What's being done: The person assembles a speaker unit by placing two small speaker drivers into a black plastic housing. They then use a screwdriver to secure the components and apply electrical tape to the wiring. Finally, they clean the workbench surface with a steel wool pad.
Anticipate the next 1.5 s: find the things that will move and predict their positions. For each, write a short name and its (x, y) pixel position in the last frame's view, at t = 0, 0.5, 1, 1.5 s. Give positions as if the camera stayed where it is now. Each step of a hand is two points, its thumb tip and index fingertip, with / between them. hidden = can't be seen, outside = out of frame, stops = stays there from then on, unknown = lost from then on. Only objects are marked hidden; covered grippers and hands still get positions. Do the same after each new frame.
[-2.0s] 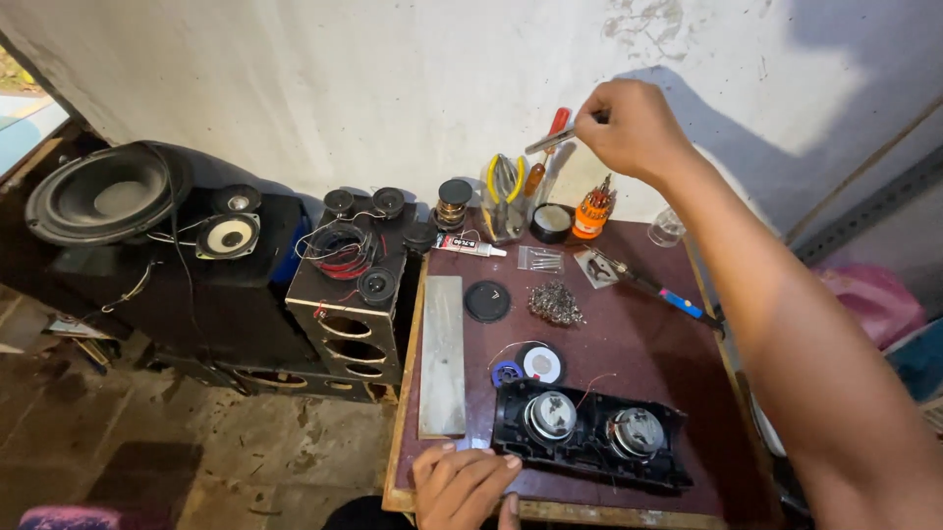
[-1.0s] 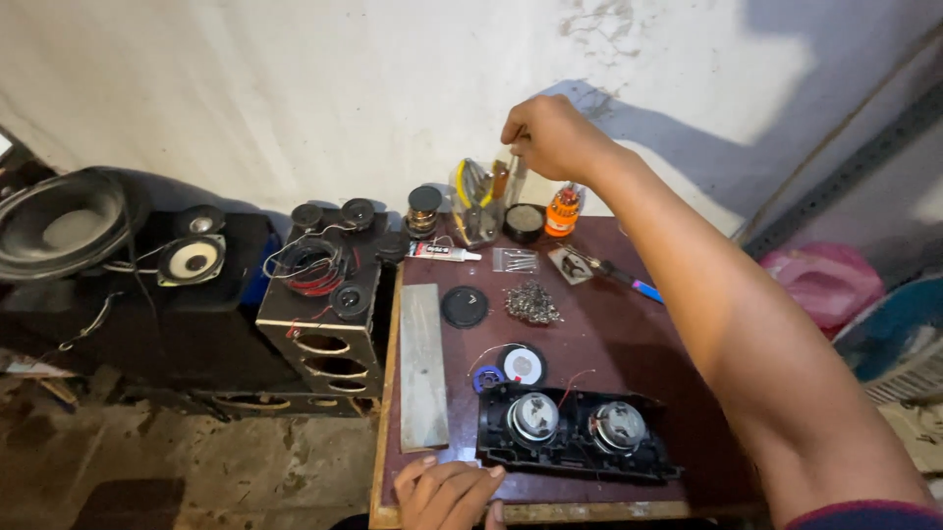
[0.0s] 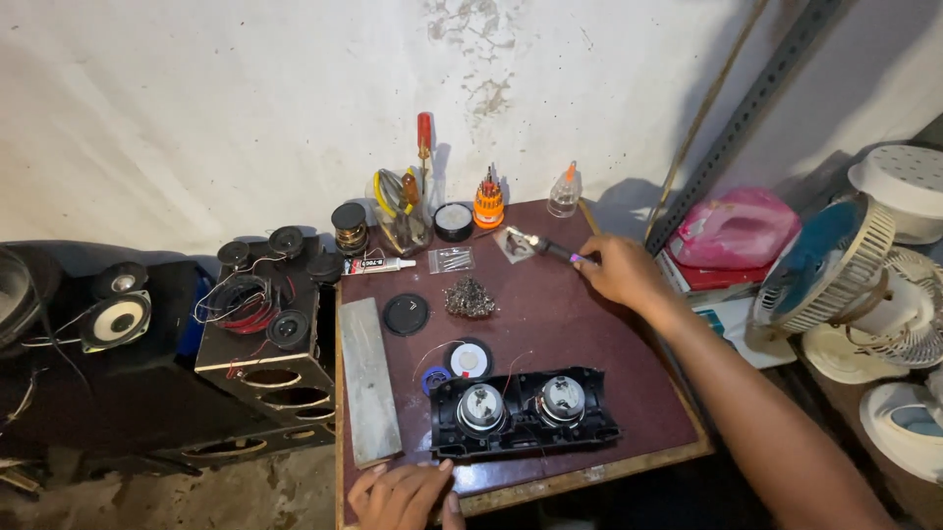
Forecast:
blue-handled soldering iron: (567, 256) (569, 241) stops
small metal soldering iron stand: (514, 244) (525, 225) stops
right hand: (577, 263)/(580, 257) (579, 253)/(586, 245) (579, 248)/(589, 240) (579, 251)/(590, 239)

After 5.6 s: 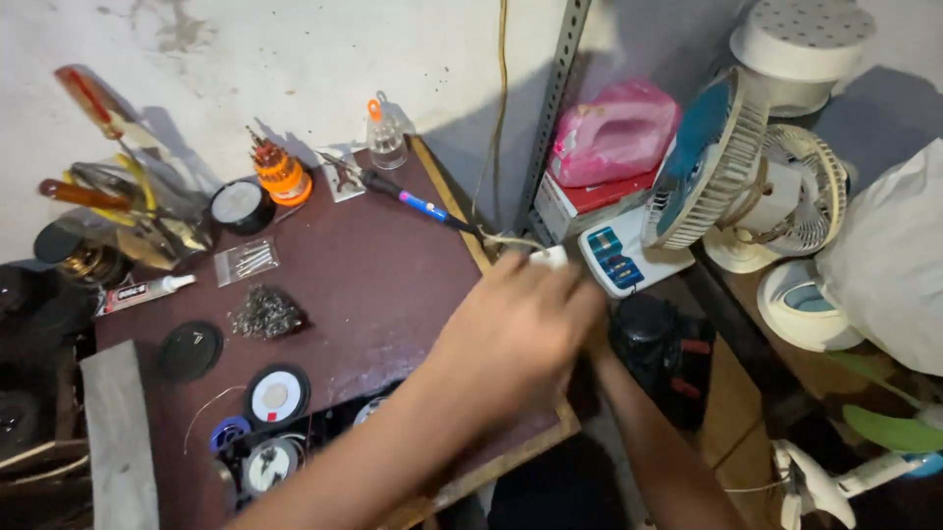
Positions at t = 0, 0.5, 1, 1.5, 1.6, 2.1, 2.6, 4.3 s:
white power socket with cord: (550, 259) (535, 256) (547, 266) (538, 257) (535, 256) (550, 283) (555, 286) hidden
left hand: (574, 325)/(585, 308) (586, 270)/(579, 271) (591, 282)/(586, 294) (576, 259)/(578, 268) (570, 260)/(572, 264) (628, 278)/(629, 278) unknown
right hand: (549, 299)/(553, 307) (569, 290)/(568, 298) (579, 291)/(571, 299) (566, 342)/(563, 344) (583, 333)/(578, 329) (550, 276)/(547, 281) (388, 305)/(392, 305) (616, 358)/(619, 356)

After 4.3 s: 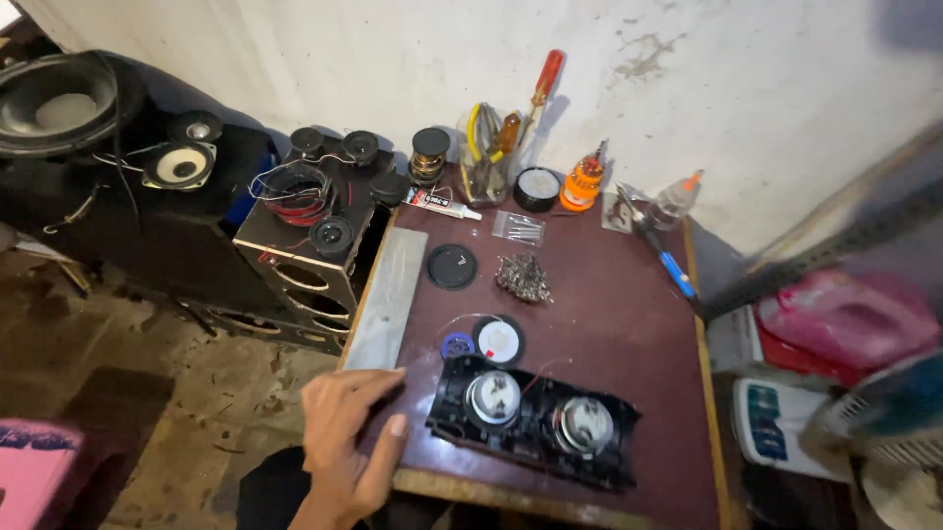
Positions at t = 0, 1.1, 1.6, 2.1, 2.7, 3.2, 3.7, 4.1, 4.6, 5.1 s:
black housing with two speaker drivers: (536, 420) (542, 425) (543, 437) (545, 433) (564, 425) (559, 441) (546, 432) stops
left hand: (402, 418)/(402, 378) (446, 476)/(450, 467) (496, 436)/(483, 382) (509, 429)/(501, 374) (587, 437)/(597, 427) (599, 434)/(608, 426) (603, 433)/(608, 427) (597, 418)/(603, 413) (594, 426)/(600, 420) (587, 430)/(591, 426)
right hand: (733, 498)/(729, 499) (603, 501)/(655, 404) (604, 500)/(653, 405) (606, 498)/(655, 404) (615, 475)/(660, 403) (618, 446)/(614, 435) (632, 439)/(625, 438) (630, 439)/(626, 438) (627, 435)/(622, 435) (621, 439)/(617, 426)

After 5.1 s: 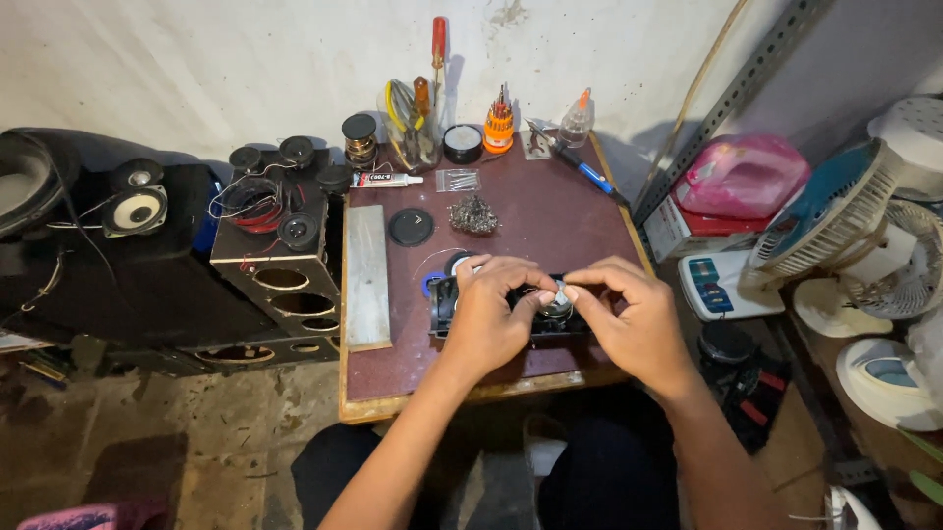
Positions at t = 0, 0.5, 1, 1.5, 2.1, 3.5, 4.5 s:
black housing with two speaker drivers: (519, 305) (519, 305) (519, 305) (533, 302) (544, 298) (498, 347) (880, 350)
left hand: (549, 297)/(551, 291) (549, 297)/(552, 288) (456, 346)/(452, 318) (452, 337)/(453, 325) (453, 335)/(431, 305) (456, 347)/(441, 333) (516, 344)/(516, 317)
right hand: (572, 288)/(566, 278) (577, 284)/(568, 285) (641, 306)/(634, 293) (587, 362)/(603, 254) (592, 345)/(612, 258) (560, 392)/(574, 288) (804, 378)/(863, 388)

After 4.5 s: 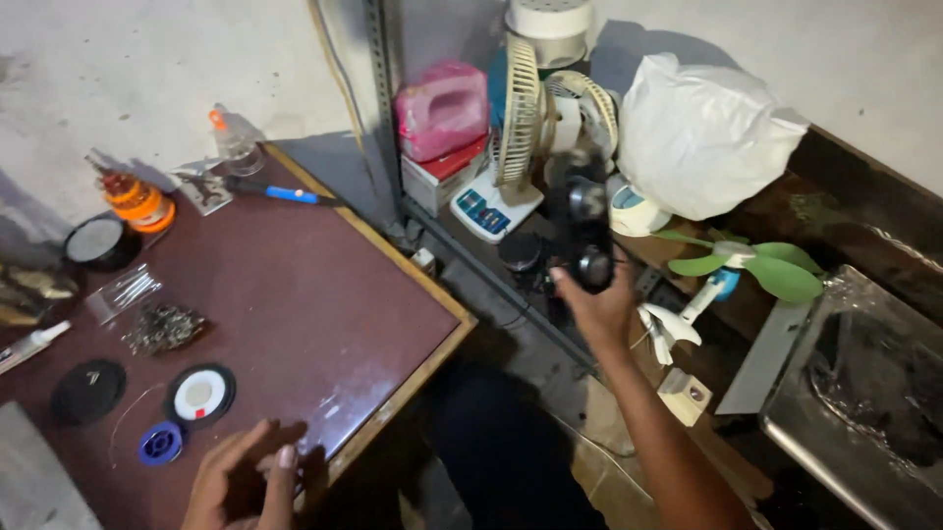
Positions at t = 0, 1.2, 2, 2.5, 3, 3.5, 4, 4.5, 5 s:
black housing with two speaker drivers: (584, 221) (612, 285) hidden hidden hidden hidden hidden hidden (558, 379)
blue solder wire spool: (161, 443) (161, 443) (161, 443) (159, 450) (163, 474) outside outside outside outside
left hand: (283, 450)/(265, 421) (303, 438)/(286, 413) (272, 482)/(266, 465) outside/(233, 521) outside outside/(195, 494) outside/(180, 499) outside/(155, 505) outside/(161, 501)
right hand: (557, 273)/(597, 250) (589, 297)/(613, 307) (439, 275)/(439, 263) (181, 452)/(169, 407) (182, 492)/(155, 460) (219, 518)/(207, 508) (191, 516)/(185, 517) outside/(145, 528) outside

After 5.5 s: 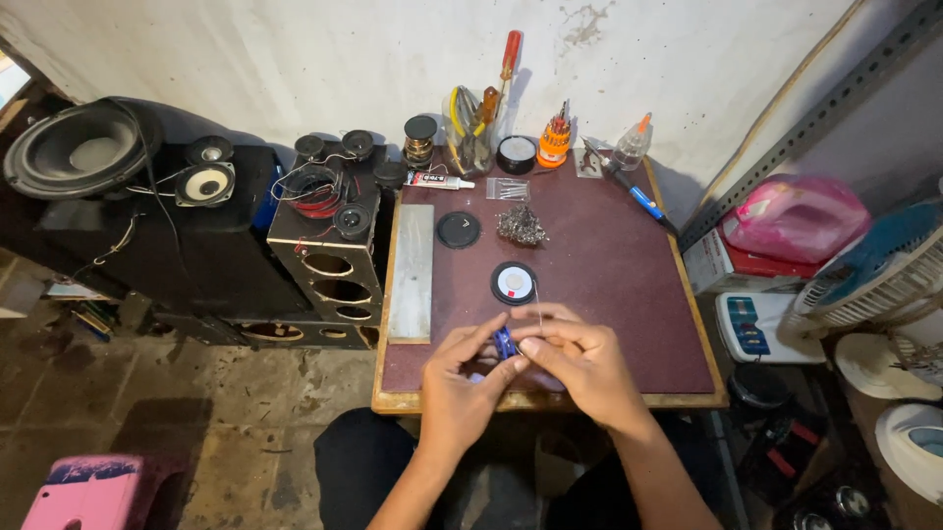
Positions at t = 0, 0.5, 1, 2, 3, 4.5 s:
blue solder wire spool: (505, 344) (523, 373) (528, 357) (516, 333) (518, 336) (472, 292)
left hand: (522, 362)/(506, 316) (527, 395)/(534, 347) (536, 370)/(517, 316) (514, 346)/(520, 314) (534, 354)/(512, 313) (483, 351)/(490, 349)
right hand: (524, 347)/(510, 334) (546, 292)/(539, 296) (551, 273)/(543, 273) (541, 331)/(537, 338) (532, 338)/(522, 331) (509, 291)/(528, 256)

